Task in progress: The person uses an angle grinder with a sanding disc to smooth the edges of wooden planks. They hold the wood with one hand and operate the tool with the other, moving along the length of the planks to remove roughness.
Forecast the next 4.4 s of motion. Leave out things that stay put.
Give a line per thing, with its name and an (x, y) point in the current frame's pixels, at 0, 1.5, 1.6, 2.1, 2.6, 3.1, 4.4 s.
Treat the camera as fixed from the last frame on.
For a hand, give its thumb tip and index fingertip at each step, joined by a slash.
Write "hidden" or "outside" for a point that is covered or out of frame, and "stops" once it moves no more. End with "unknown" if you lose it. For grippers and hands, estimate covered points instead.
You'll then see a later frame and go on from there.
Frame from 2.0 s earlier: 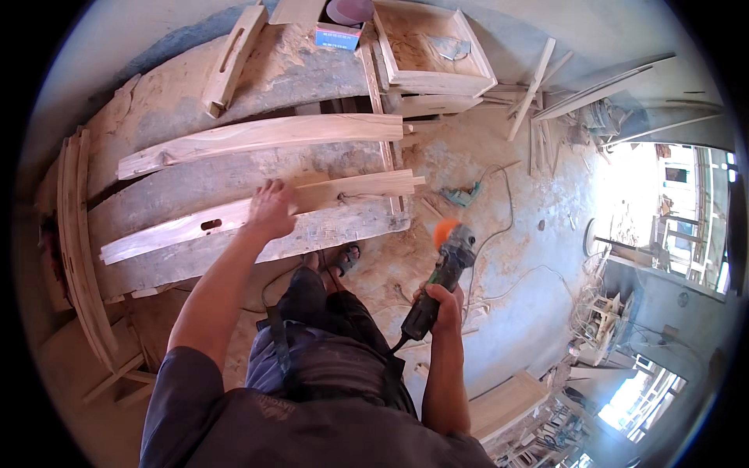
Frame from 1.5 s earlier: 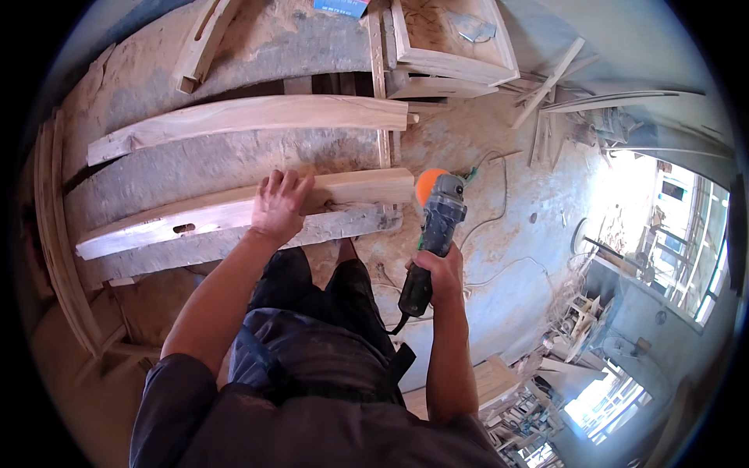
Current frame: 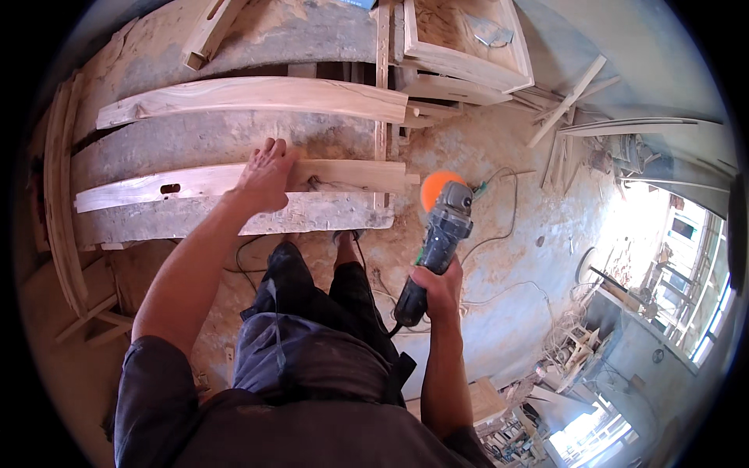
angle grinder with orange sanding disc: (439, 242) (431, 220) (439, 219) (431, 236) (427, 231) (423, 225) (421, 218)
curved slotted wooden plank: (240, 179) (240, 173) (240, 172) (241, 157) (242, 158) (245, 156) (244, 143)
left hand: (276, 189)/(291, 162) (284, 188)/(295, 152) (282, 190)/(295, 152) (298, 176)/(310, 143) (303, 181)/(310, 144) (302, 181)/(310, 143) (291, 168)/(310, 127)
right hand: (413, 268)/(426, 250) (408, 240)/(419, 222) (417, 240)/(426, 226) (408, 256)/(418, 241) (402, 248)/(414, 234) (401, 244)/(412, 231) (399, 239)/(410, 225)

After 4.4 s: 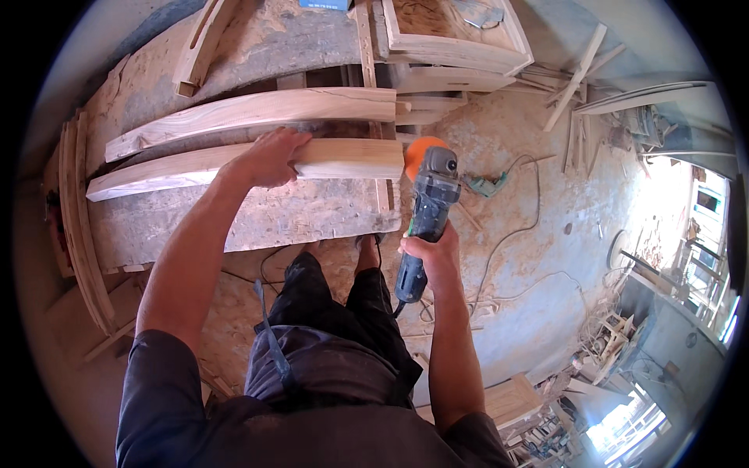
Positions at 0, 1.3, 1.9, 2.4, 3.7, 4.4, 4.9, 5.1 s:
angle grinder with orange sanding disc: (427, 216) (449, 285) (443, 272) (443, 277) (427, 262) (436, 262) (421, 251) (425, 251)
curved slotted wooden plank: (242, 160) (234, 192) (39, 187) (254, 191) (257, 207) (256, 198) (256, 186) (254, 186)
left hand: (292, 180)/(305, 136) (145, 189)/(153, 182) unknown
right hand: (405, 240)/(417, 225) (437, 293)/(436, 283) (422, 280)/(426, 269) (419, 293)/(429, 275) (404, 285)/(418, 268) (413, 280)/(424, 262) (396, 273)/(410, 251) (402, 272)/(413, 251)

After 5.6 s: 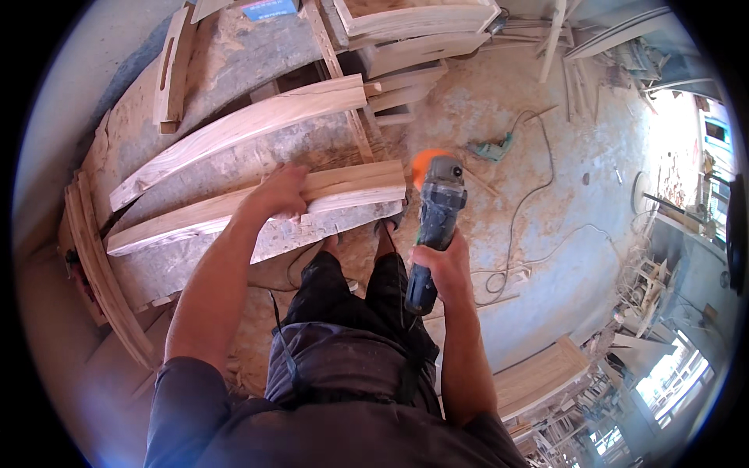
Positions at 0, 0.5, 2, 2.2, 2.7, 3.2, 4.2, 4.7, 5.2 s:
angle grinder with orange sanding disc: (435, 226) (446, 215) (423, 233) (447, 243) (433, 207) (443, 197) (450, 196) (436, 244) (477, 277)
curved slotted wooden plank: (254, 202) (254, 190) (246, 177) (249, 180) (249, 174) (249, 174) (253, 185) (251, 186) (230, 166)
left hand: (296, 220)/(301, 178) (301, 202)/(305, 158) (304, 183)/(315, 148) (311, 183)/(312, 144) (295, 181)/(313, 137) (295, 181)/(313, 134) (303, 182)/(316, 148) (309, 185)/(318, 148) (293, 158)/(289, 118)
right hand: (415, 249)/(425, 230) (422, 234)/(434, 219) (402, 261)/(414, 241) (421, 269)/(433, 246) (415, 236)/(426, 214) (424, 224)/(434, 201) (430, 215)/(438, 201) (417, 267)/(428, 249) (463, 288)/(471, 279)

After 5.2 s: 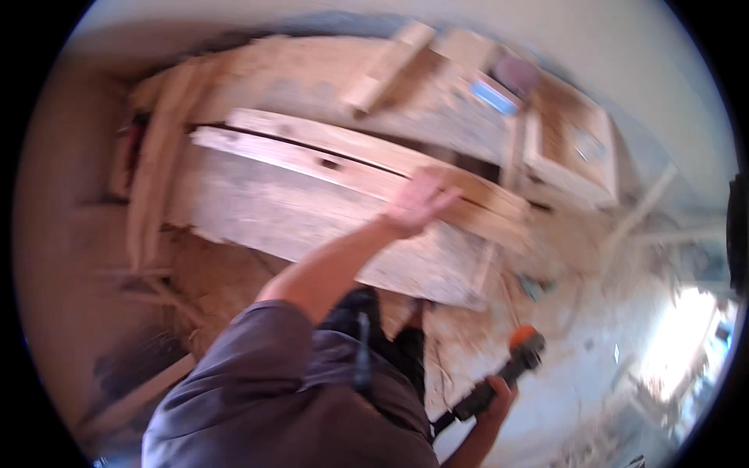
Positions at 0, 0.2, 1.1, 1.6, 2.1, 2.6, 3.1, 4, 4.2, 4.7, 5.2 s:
angle grinder with orange sanding disc: (506, 374) (497, 380) (492, 342) (398, 385) (380, 387) (425, 380) (490, 367) (498, 334) (495, 330) (492, 333) (503, 335)
curved slotted wooden plank: (365, 179) (370, 173) (375, 152) stops
curved slotted wooden plank: (164, 164) (164, 164) (164, 164) (180, 154) (187, 160) (293, 233) (370, 231) (376, 246) stops
curved wooden plank: (377, 152) (371, 146) (389, 128) stops
left hand: (435, 218)/(459, 192) (440, 213)/(460, 173) (196, 222)/(182, 210) (177, 165)/(170, 150) (180, 175)/(170, 165) (256, 244)/(257, 230) (347, 239)/(363, 216) (398, 256)/(420, 240) (399, 256)/(419, 240) (398, 256)/(419, 241) (391, 258)/(411, 241)
right hand: (494, 378)/(499, 374) (493, 376)/(488, 374) (456, 331)/(455, 325) (393, 369)/(403, 357) (383, 377)/(381, 368) (420, 378)/(420, 372) (472, 372)/(482, 362) (477, 344)/(487, 334) (476, 341)/(487, 330) (473, 343)/(485, 332) (481, 348)/(494, 334)

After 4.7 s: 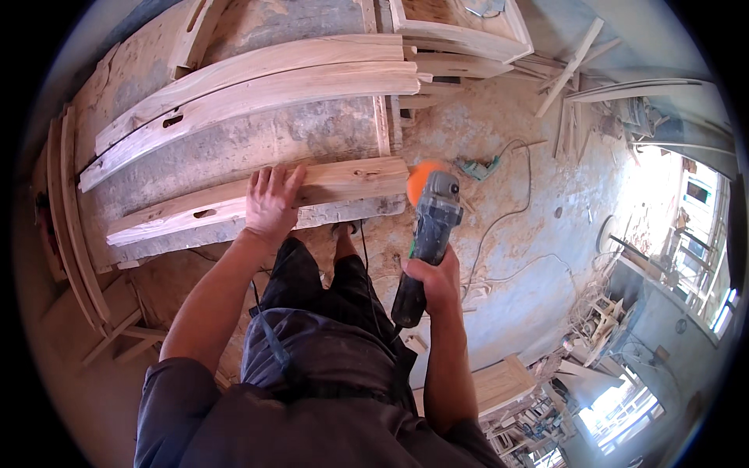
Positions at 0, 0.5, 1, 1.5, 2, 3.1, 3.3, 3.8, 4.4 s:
angle grinder with orange sanding disc: (427, 241) (443, 240) (433, 228) (436, 220) (437, 207) (431, 226) (431, 216) (428, 220) (439, 226)
curved slotted wooden plank: (255, 195) (257, 191) (254, 187) (255, 187) (254, 187) (254, 164) (254, 166) (252, 166) (251, 157)
left hand: (287, 194)/(300, 169) (282, 200)/(297, 171) (282, 199)/(298, 168) (284, 198)/(298, 169) (284, 201)/(297, 170) (304, 181)/(315, 141) (305, 181)/(315, 142) (303, 183)/(314, 141) (287, 170)/(302, 142)
right hand: (407, 262)/(419, 243) (421, 263)/(432, 241) (414, 255)/(424, 229) (418, 248)/(428, 223) (420, 233)/(430, 211) (411, 245)/(422, 227) (411, 236)/(421, 219) (409, 241)/(419, 224) (418, 245)/(428, 227)

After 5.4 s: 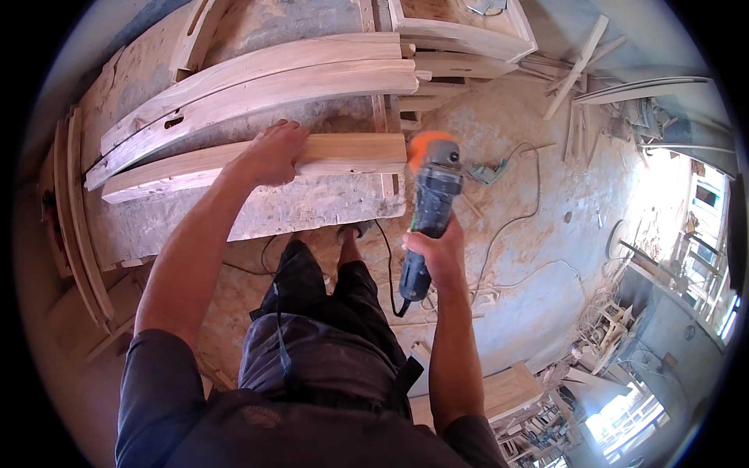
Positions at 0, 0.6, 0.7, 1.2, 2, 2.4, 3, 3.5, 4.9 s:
angle grinder with orange sanding disc: (429, 213) (464, 275) (464, 304) (453, 331) (465, 272) (469, 238) (456, 219) (445, 212) (443, 203)
curved slotted wooden plank: (252, 158) (248, 168) (249, 166) (220, 164) (277, 166) (272, 172) (270, 182) (273, 179) (265, 160)
left hand: (285, 166)/(298, 145) (225, 178)/(189, 169) (190, 162)/(185, 177) (156, 161)/(163, 158) (276, 182)/(273, 150) (268, 172)/(271, 153) (270, 189)/(279, 163) (270, 190)/(279, 164) (266, 167)/(276, 148)
right hand: (411, 233)/(423, 216) (458, 282)/(456, 275) (463, 306)/(456, 301) (458, 332)/(449, 322) (455, 284)/(452, 273) (452, 259)/(457, 241) (436, 242)/(445, 225) (428, 236)/(440, 219) (424, 225)/(436, 206)

